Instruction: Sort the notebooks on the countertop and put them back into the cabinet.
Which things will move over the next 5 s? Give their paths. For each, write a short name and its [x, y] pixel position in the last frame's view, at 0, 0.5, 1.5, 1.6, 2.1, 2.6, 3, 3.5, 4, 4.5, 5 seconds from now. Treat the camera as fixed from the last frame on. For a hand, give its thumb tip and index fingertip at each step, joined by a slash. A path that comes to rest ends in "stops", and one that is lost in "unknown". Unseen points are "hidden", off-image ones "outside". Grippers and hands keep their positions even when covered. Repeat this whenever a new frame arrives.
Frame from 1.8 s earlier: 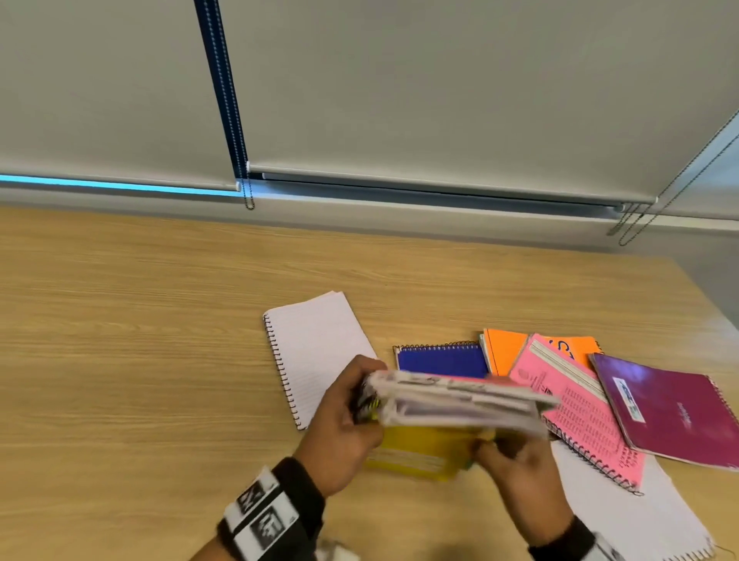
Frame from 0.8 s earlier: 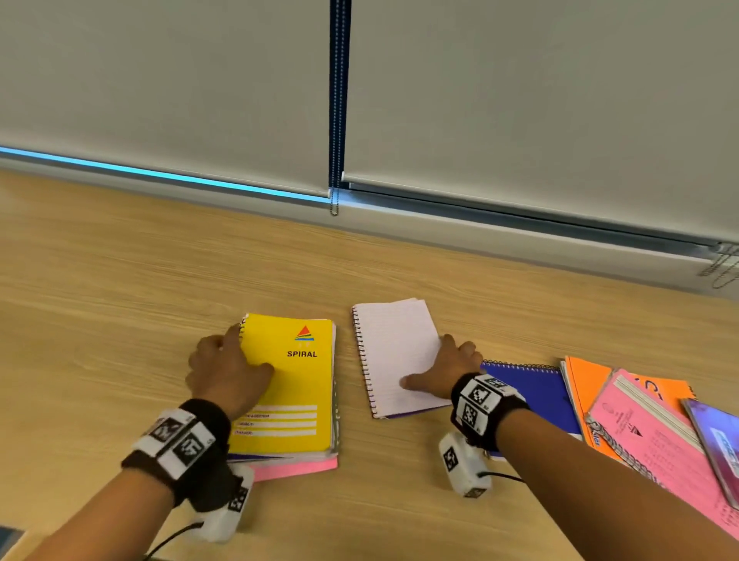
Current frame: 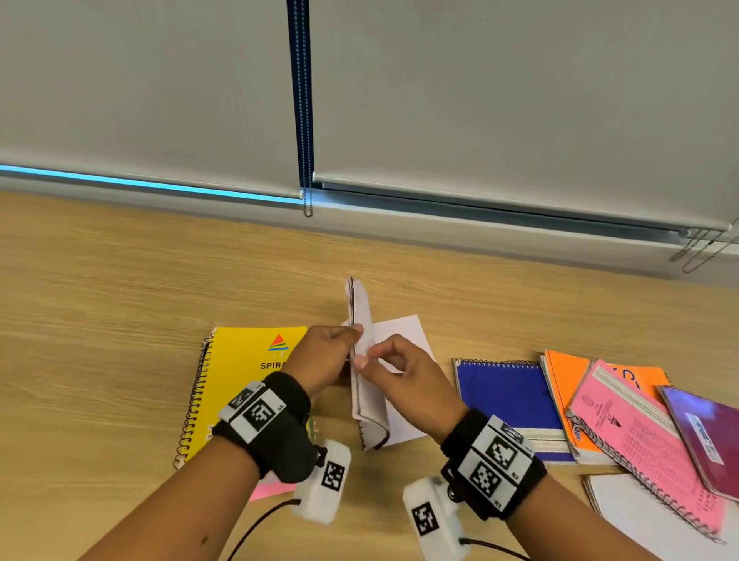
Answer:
dark blue JF spiral notebook: [379, 370] [381, 377] [385, 314] [391, 324] [397, 390] [382, 363] [357, 367] [379, 333] [446, 421] [447, 421] [492, 497]
dark blue spiral notebook: [512, 407] [512, 407] [512, 407] [512, 407] [512, 407] [483, 476] [485, 499] [486, 392] [524, 511] [524, 511] hidden
pink spiral notebook: [647, 445] [647, 445] [647, 445] [647, 445] [647, 445] [647, 445] [647, 445] [647, 445] [647, 445] [660, 436] [708, 464]
left hand: [364, 322]/[373, 348] [368, 335]/[381, 348] [326, 324]/[342, 317] [310, 349]/[312, 349] [359, 346]/[372, 341] [351, 334]/[362, 337] [323, 345]/[344, 349] [351, 334]/[382, 337] [419, 413]/[416, 409] [415, 416]/[406, 384] [621, 454]/[617, 419]
right hand: [353, 360]/[366, 359] [365, 372]/[380, 352] [433, 340]/[418, 322] [437, 326]/[418, 319] [501, 305]/[494, 304] [450, 453]/[461, 420] [466, 443]/[431, 402] [480, 459]/[464, 421] [490, 393]/[495, 393] [607, 460]/[597, 406] [655, 475]/[625, 442]

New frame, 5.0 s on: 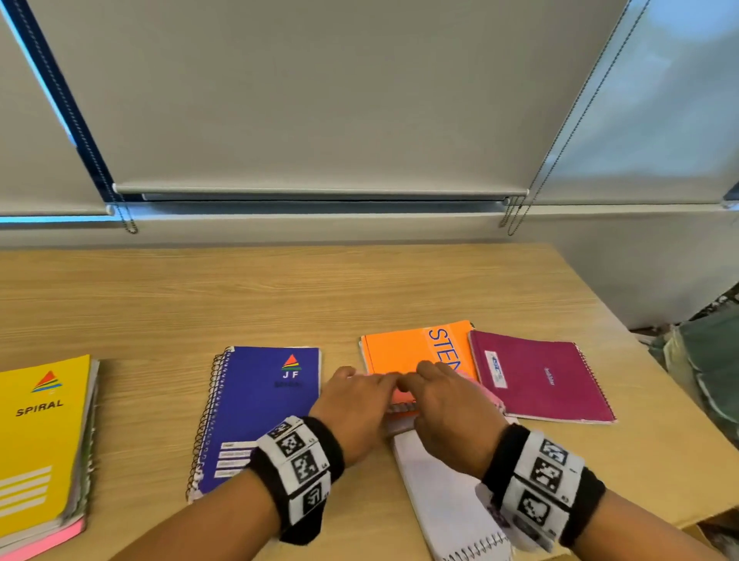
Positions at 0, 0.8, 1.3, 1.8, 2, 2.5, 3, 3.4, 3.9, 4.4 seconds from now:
pink spiral notebook: [445, 399] [317, 391] [256, 409] [177, 361] stops
light blue spiral notebook: [445, 497] [472, 478] [436, 449] [224, 388] [203, 368] [127, 451] [123, 412] [41, 483] [153, 450] outside
left hand: [399, 409]/[401, 376] [294, 392]/[287, 375] [326, 443]/[313, 394] [171, 335]/[294, 340] [204, 379]/[231, 347] [121, 455]/[198, 405] [126, 398]/[130, 380] [202, 392]/[229, 405] [164, 419]/[179, 396] [129, 514]/[124, 438]
right hand: [419, 420]/[402, 397] [487, 495]/[520, 437] [487, 410]/[488, 414] [316, 459]/[292, 450] [268, 487]/[279, 424] [286, 392]/[273, 409] [312, 378]/[292, 378] [207, 420]/[208, 430] [259, 445]/[264, 393] [182, 296]/[158, 262]

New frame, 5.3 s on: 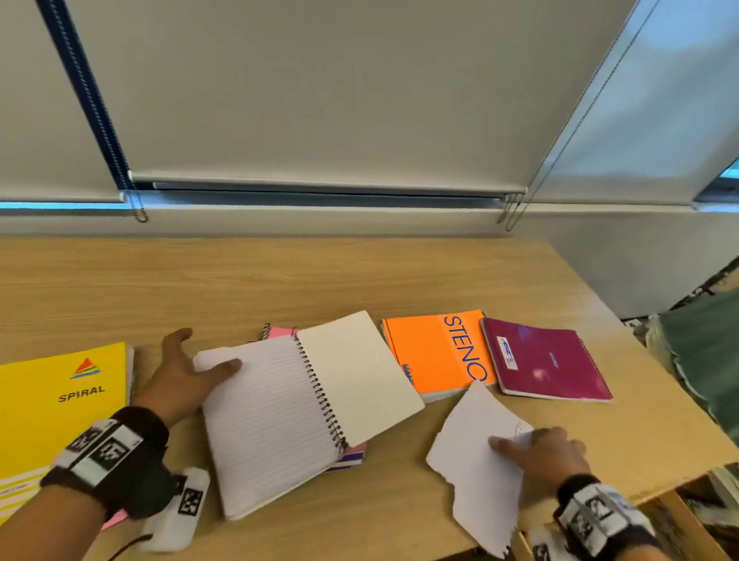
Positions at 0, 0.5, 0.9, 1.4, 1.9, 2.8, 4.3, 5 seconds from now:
light blue spiral notebook: [306, 405] [296, 403] [292, 409] [351, 413] [368, 403] [261, 392] [320, 370] [320, 370]
torn loose sheet of paper: [479, 465] [472, 467] [388, 395] [373, 407] hidden hidden hidden hidden
maroon steno pad: [546, 361] [546, 361] [546, 361] [546, 361] [546, 361] [546, 361] [551, 357] [559, 328]
left hand: [240, 366]/[198, 331] [228, 377]/[208, 302] [247, 356]/[268, 310] [333, 340]/[339, 309] [322, 388]/[313, 365] [225, 409]/[243, 375] [381, 307]/[368, 279] [477, 381]/[447, 317]
right hand: [486, 444]/[534, 449] [491, 440]/[499, 450] [390, 399]/[394, 341] [391, 379]/[427, 348] [400, 390]/[388, 376] [295, 383]/[279, 367] [506, 389]/[514, 337] [608, 319]/[599, 296]

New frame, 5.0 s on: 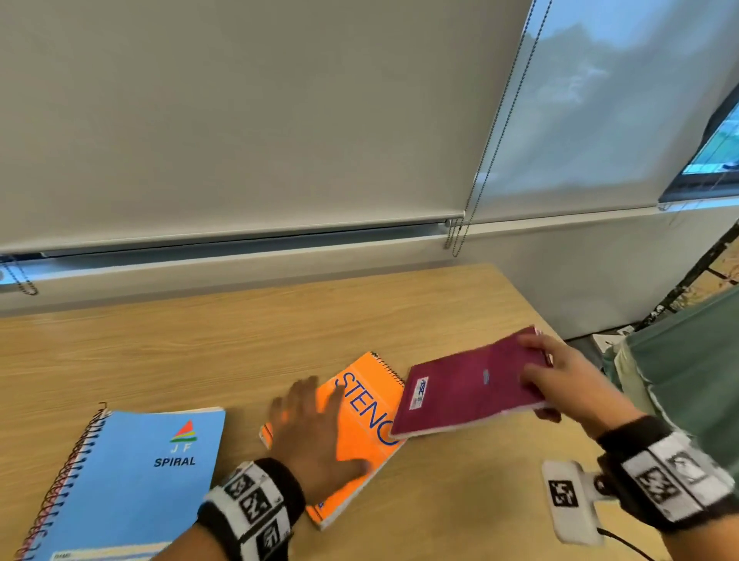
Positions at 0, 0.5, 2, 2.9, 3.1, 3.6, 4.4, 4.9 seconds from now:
stack of notebooks with yellow cover on top: hidden hidden hidden hidden hidden hidden [304, 398] [202, 406]
light blue spiral notebook: [133, 486] [133, 486] [104, 535] [335, 443] [355, 445] [353, 448] [310, 473] [242, 510]
orange steno pad: [344, 434] [303, 498] [303, 498] hidden hidden hidden [322, 345] [274, 337]
maroon steno pad: [473, 385] [358, 418] [349, 547] [349, 547] [349, 547] [349, 555] [324, 361] [270, 351]
left hand: [370, 468]/[342, 384] [345, 383]/[350, 357] [81, 552]/[106, 480] [318, 414]/[310, 411] [340, 419]/[310, 420] [334, 447]/[329, 402] [278, 475]/[269, 420] [219, 496]/[220, 431]
right hand: [521, 373]/[514, 343] [418, 388]/[435, 382] [159, 525]/[182, 485] [356, 410]/[349, 404] [361, 421]/[374, 424] [363, 453]/[370, 418] [315, 473]/[354, 392] [274, 496]/[287, 444]

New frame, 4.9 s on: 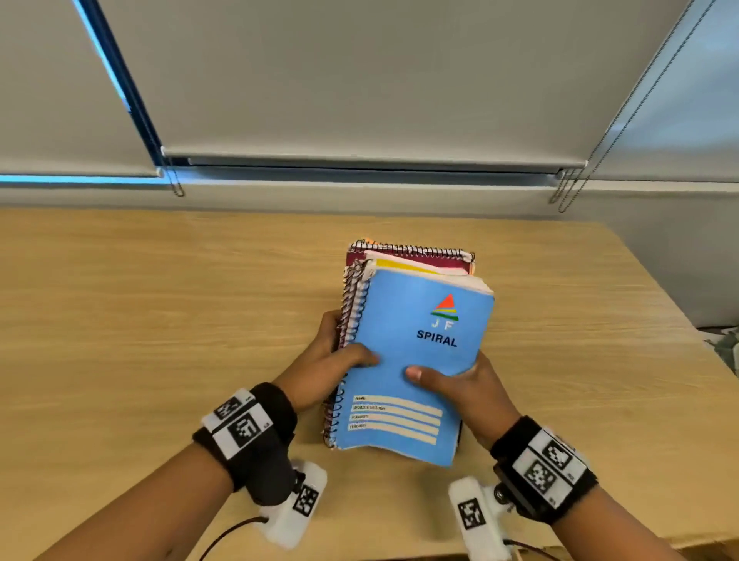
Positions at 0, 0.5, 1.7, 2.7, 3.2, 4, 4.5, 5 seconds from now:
light blue spiral notebook: [410, 364] outside [379, 526] [364, 482] [364, 482] [364, 482] [364, 482] hidden
wooden cabinet door: hidden outside outside outside outside outside outside [385, 545]
left hand: [378, 357]/[364, 314] outside/[223, 540] [356, 532]/[356, 527] outside unknown
right hand: [412, 371]/[417, 338] outside/[291, 558] [398, 519]/[400, 519] [347, 544]/[367, 547] outside outside outside outside

